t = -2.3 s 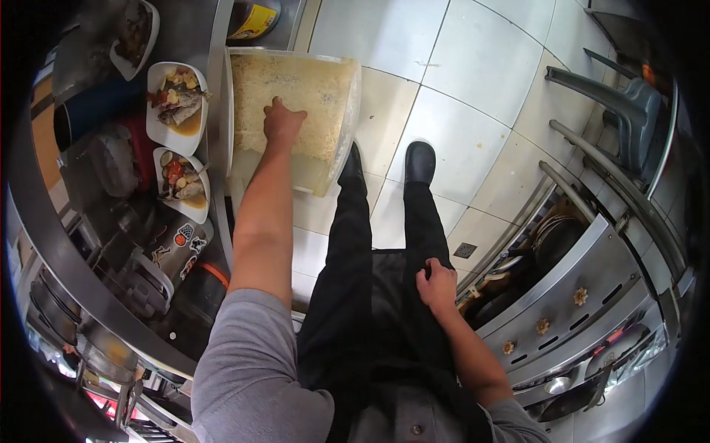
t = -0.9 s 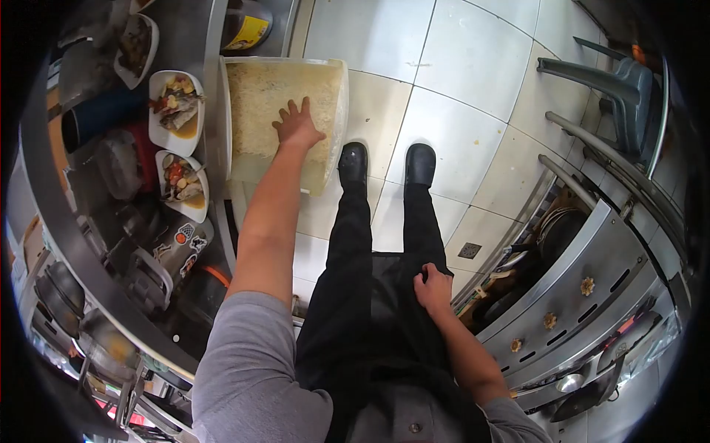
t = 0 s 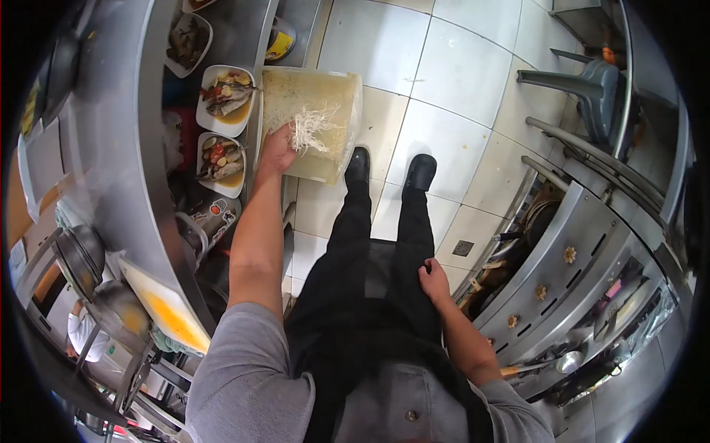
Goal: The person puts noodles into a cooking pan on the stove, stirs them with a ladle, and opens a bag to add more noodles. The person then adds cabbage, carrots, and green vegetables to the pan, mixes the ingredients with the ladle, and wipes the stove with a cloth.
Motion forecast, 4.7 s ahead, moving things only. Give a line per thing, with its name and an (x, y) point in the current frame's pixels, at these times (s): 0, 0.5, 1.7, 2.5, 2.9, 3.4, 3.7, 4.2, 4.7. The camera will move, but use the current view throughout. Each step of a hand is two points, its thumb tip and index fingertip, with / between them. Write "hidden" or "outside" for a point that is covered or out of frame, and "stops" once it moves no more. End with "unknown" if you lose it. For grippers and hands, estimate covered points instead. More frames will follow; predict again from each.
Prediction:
handful of pale noodles: (312, 130) (345, 120) (624, 306) (624, 306) (624, 306) (624, 306) (624, 306) hidden hidden
handful of pale noodles: hidden hidden hidden hidden hidden (337, 110) (621, 172) (626, 310) (626, 310)
left hand: (294, 126)/(296, 116) (347, 149)/(357, 129) (663, 333)/(665, 327) (323, 134)/(316, 113) (302, 134)/(298, 123) (333, 120)/(327, 107) (667, 306)/(673, 281) (656, 338)/(665, 309) (323, 239)/(318, 228)
right hand: (423, 267)/(428, 263) (445, 297)/(447, 292) (463, 329)/(460, 328) (454, 313)/(455, 316) (451, 313)/(454, 316) (468, 316)/(468, 315) (482, 325)/(479, 323) (465, 340)/(459, 342) (478, 301)/(478, 301)

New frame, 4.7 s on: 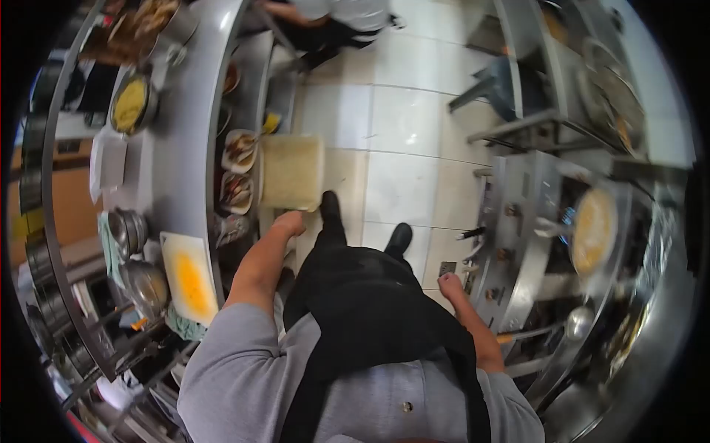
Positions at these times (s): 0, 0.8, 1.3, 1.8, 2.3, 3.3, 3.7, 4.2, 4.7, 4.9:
translucent plastic bin: (292, 172) (284, 169) (276, 175) hidden hidden hidden hidden hidden hidden hidden
steel ladle with wooden handle: (544, 330) (544, 330) (544, 330) (540, 331) (572, 312) (587, 283) (578, 278) (544, 342) (568, 327) (568, 327)
left hand: (300, 227)/(298, 224) (263, 198)/(261, 195) (316, 234)/(318, 228) (406, 203)/(403, 195) (406, 173)/(403, 170) (433, 145)/(429, 146) (410, 154)/(413, 152) (439, 175)/(433, 171) (395, 119)/(395, 120) (392, 84)/(385, 85)
right hand: (440, 276)/(443, 280) (299, 175)/(315, 178) (391, 249)/(392, 252) (523, 332)/(519, 337) (545, 332)/(552, 332) (563, 309)/(567, 306) (543, 317)/(549, 317) (528, 341)/(524, 341) (617, 303)/(619, 305) unknown

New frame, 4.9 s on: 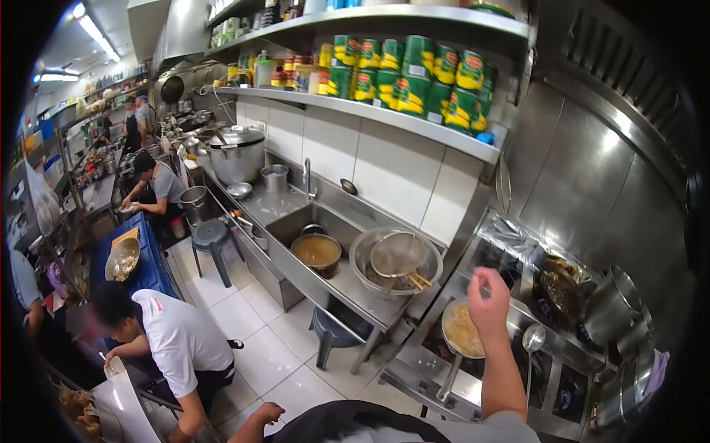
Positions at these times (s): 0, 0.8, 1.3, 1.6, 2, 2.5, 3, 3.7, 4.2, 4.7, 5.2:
clear plastic noodle bag: hidden hidden hidden outside outside outside outside outside (272, 140) (254, 193) (262, 241)
block of dried noodles: hidden hidden hidden hidden hidden hidden hidden outside (271, 144) (253, 196) (259, 243)
left hand: (286, 411)/(282, 413) (286, 139)/(290, 135) outside outside outside outside outside outside (244, 103)/(246, 98) (259, 181)/(255, 177) (269, 227)/(269, 222)
right hand: (476, 279)/(478, 274) (437, 5)/(452, 10) (430, 4)/(453, 10) (433, 6)/(452, 11) (433, 8)/(449, 9) (433, 7)/(450, 10) outside unknown

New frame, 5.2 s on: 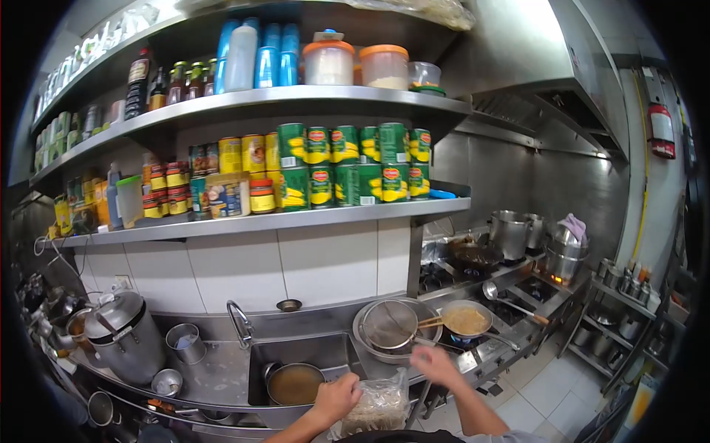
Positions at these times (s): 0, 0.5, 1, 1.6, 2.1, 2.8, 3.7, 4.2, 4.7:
clear plastic noodle bag: (374, 404) (493, 399) (604, 358) (631, 327) (630, 302) (632, 282) (624, 272) (628, 284) (629, 294)
black-handled knife: hidden hidden hidden hidden hidden (665, 319) (631, 279) (642, 311) (645, 356)
block of dried noodles: (374, 409) (492, 401) (601, 358) (629, 327) (631, 303) (632, 283) (624, 275) (630, 284) (630, 294)
left hand: (360, 389)/(354, 386) (484, 386)/(485, 382) (579, 334)/(583, 325) (631, 308)/(630, 309) (626, 295)/(625, 296) (636, 275)/(635, 276) (630, 269)/(630, 268) (629, 276)/(629, 276) (630, 279)/(631, 280)
right hand: (412, 362)/(415, 353) (503, 408)/(507, 395) (622, 344)/(620, 352) (649, 337)/(646, 340) unknown

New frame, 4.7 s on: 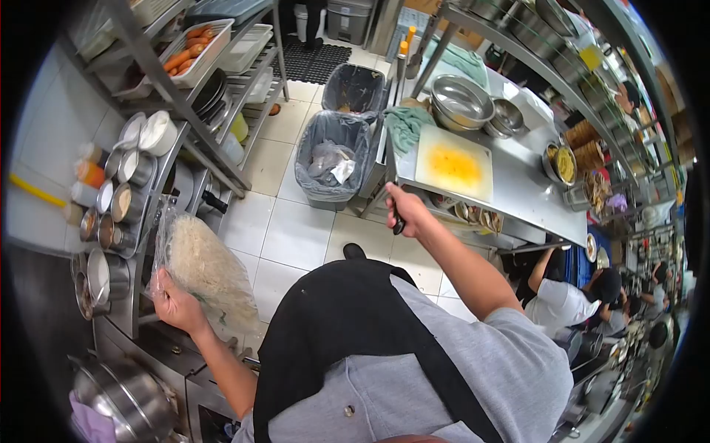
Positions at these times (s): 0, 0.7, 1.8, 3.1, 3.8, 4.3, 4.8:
clear plastic noodle bag: (207, 269) (305, 234) (450, 257) (482, 261) (471, 264) (508, 282) (522, 278)
black-handled knife: (393, 183) (387, 139) (381, 135) stops
block of dried noodles: (207, 266) (298, 236) (440, 263) (464, 263) (449, 257) (490, 277) (511, 276)
left hand: (161, 275)/(160, 267) (256, 244)/(260, 240) (443, 265)/(440, 269) (470, 256)/(467, 261) (441, 259)/(439, 251) (490, 291)/(494, 290) (460, 285)/(468, 247)
right hand: (388, 184)/(391, 203) (398, 137)/(385, 150) (460, 225)/(460, 222) (483, 267)/(486, 253) (463, 290)/(468, 292) (486, 310)/(491, 308) (513, 302)/(518, 309)

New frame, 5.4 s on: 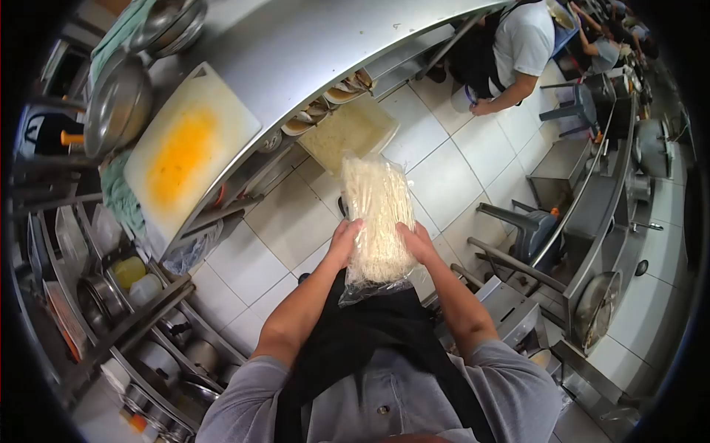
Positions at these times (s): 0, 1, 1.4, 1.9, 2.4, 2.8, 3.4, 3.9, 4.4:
clear plastic noodle bag: (377, 227) (366, 166) (319, 238) (163, 298) hidden hidden hidden hidden hidden
block of dried noodles: (378, 219) (339, 133) (339, 133) (339, 133) (339, 133) (339, 133) (342, 124) (341, 136) (334, 140)
left hand: (360, 222)/(361, 220) (364, 132)/(370, 142) (312, 233)/(317, 236) (161, 308)/(164, 306) (145, 268)/(148, 275) (335, 201)/(331, 201) (327, 120)/(329, 123) (337, 130)/(340, 134) (329, 135)/(333, 138)
right hand: (400, 226)/(402, 220) (370, 140)/(373, 141) (318, 255)/(306, 246) (363, 278)/(369, 279) (333, 224)/(335, 226) (365, 110)/(367, 108) (360, 111)/(361, 110) (345, 127)/(344, 130) (341, 136)/(343, 138)

